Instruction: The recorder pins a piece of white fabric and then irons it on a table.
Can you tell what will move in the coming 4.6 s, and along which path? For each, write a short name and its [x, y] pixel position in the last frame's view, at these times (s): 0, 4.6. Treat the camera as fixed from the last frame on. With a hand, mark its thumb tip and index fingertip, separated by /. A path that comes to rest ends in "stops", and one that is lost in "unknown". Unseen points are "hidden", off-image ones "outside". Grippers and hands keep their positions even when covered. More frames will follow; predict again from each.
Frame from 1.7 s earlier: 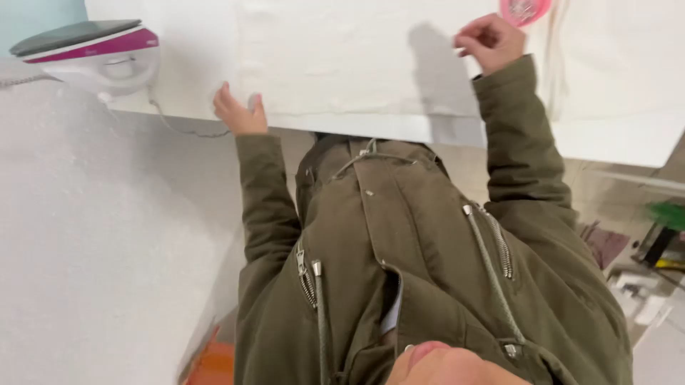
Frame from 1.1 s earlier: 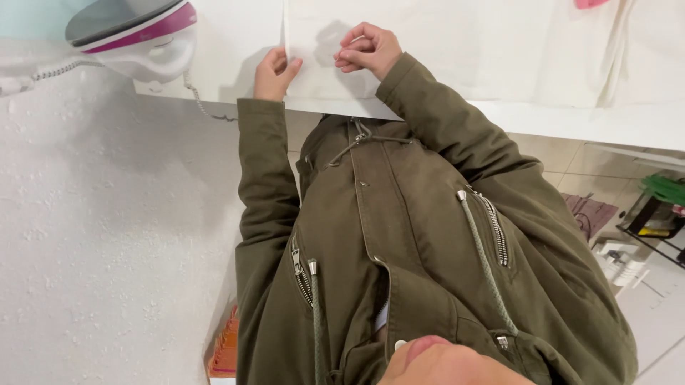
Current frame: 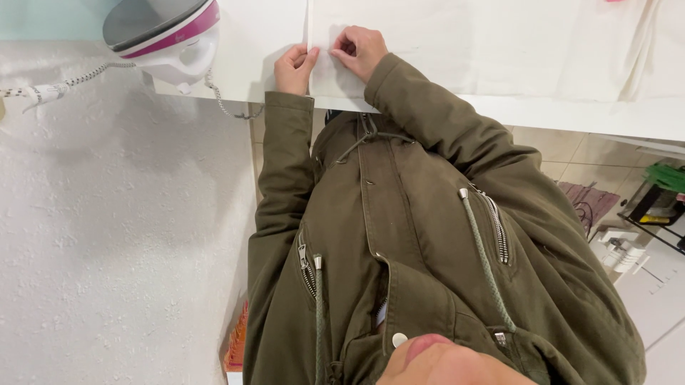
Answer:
white fabric: [479, 48] [461, 68]
left hand: [317, 51]/[318, 50] [315, 96]/[283, 66]

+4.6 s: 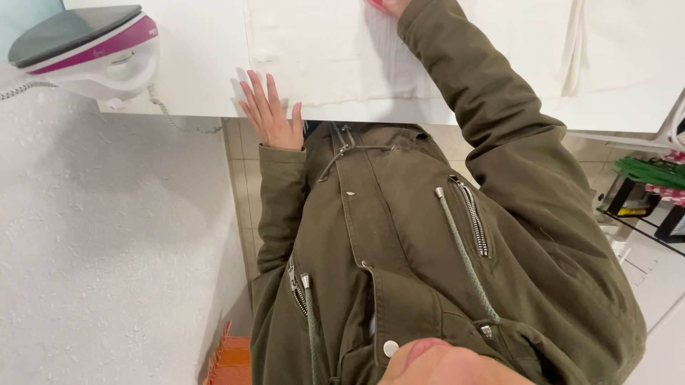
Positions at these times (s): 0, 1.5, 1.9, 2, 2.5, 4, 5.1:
metal sewing pin: hidden hidden [440, 36] [380, 60] [375, 71] [379, 72] [391, 55]
left hand: [301, 103]/[267, 75] [307, 106]/[270, 78] [319, 107]/[284, 77] [334, 109]/[304, 75] [372, 112]/[358, 71] [363, 112]/[354, 76] [355, 113]/[346, 75]

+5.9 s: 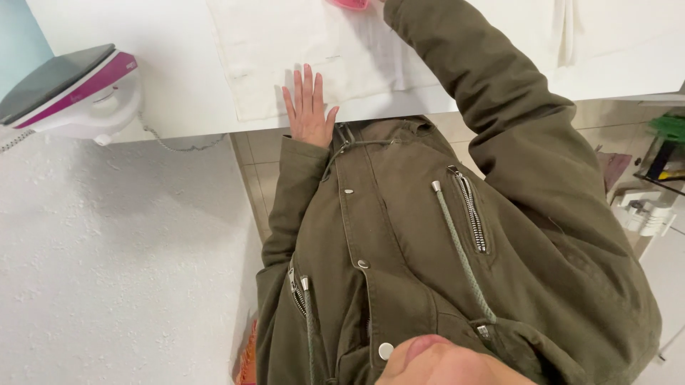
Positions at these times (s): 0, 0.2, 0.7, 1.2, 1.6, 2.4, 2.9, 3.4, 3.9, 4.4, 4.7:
metal sewing pin: hidden hidden [362, 50] [347, 103] [347, 97] [351, 93] [360, 59] [361, 58] [358, 60] [344, 62] [344, 62]
metal sewing pin: hidden hidden hidden hidden hidden [342, 97] hidden hidden hidden [345, 86] [359, 95]
left hand: [337, 109]/[317, 74] [337, 111]/[315, 76] [343, 96]/[333, 69] [348, 99]/[350, 95] [346, 99]/[343, 92] [344, 98]/[335, 94] [348, 87]/[348, 83] [342, 88]/[345, 89] [345, 88]/[346, 88] [342, 86]/[336, 86] [352, 95]/[344, 95]

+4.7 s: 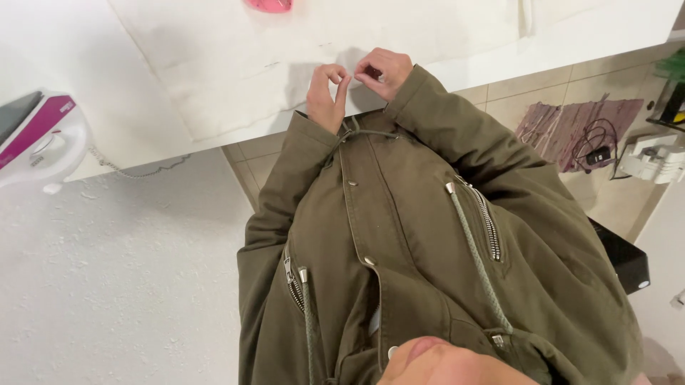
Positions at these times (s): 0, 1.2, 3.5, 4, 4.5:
metal sewing pin: [352, 77] [373, 38] hidden hidden hidden
left hand: [345, 78]/[337, 78] [365, 83]/[360, 46] [320, 88]/[305, 52] [314, 70]/[297, 38] [313, 66]/[295, 35]
right hand: [355, 77]/[359, 72] [376, 36]/[378, 32] unknown

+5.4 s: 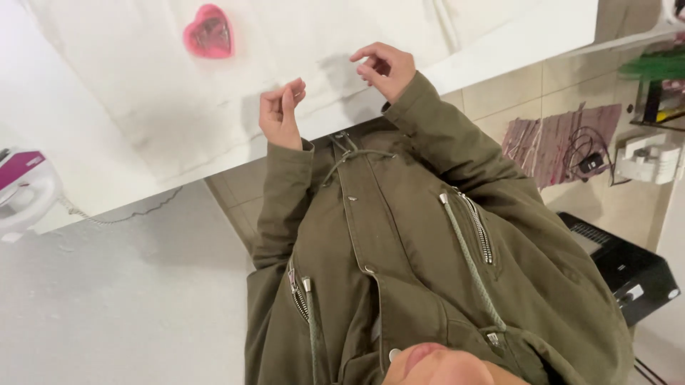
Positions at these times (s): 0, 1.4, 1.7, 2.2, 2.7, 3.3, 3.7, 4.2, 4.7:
metal sewing pin: [356, 66] [339, 65] [331, 68] [327, 69] [328, 69] hidden hidden hidden hidden
metal sewing pin: hidden hidden hidden hidden hidden [332, 93] [337, 97] [339, 99] [352, 53]
left hand: [289, 84]/[292, 81] [328, 106]/[323, 88] [327, 102]/[324, 104] [327, 105]/[325, 108] [327, 104]/[325, 107] [331, 101]/[319, 81] [335, 104]/[323, 90] [335, 105]/[321, 97] [339, 91]/[339, 86]
right hand: [360, 63]/[354, 54] [344, 65]/[346, 62] [334, 67]/[334, 64] [333, 70]/[331, 66] [333, 70]/[332, 67] [336, 88]/[335, 84] [339, 95]/[341, 92] [345, 94]/[346, 91] [356, 52]/[356, 48]

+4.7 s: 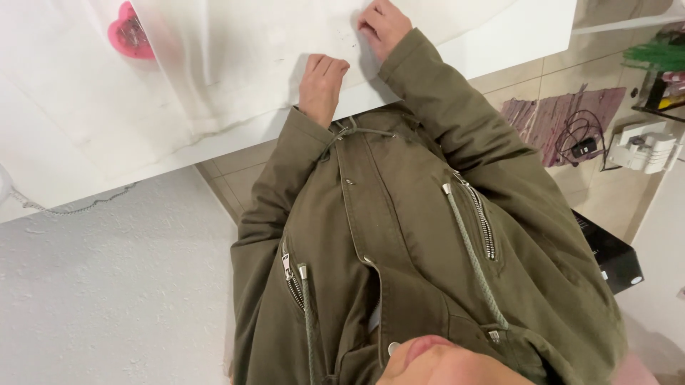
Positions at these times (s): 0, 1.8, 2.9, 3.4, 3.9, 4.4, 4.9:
white fabric: [252, 62] [258, 63] [255, 77] [253, 80] [246, 75] stops
metal sewing pin: hidden hidden hidden hidden [322, 81] [324, 87] [324, 51]
left hand: [343, 71]/[343, 65] [307, 75]/[306, 64] [304, 87]/[305, 90] [308, 86]/[308, 90] [320, 85]/[322, 77] [322, 88]/[309, 83] [318, 81]/[313, 58]

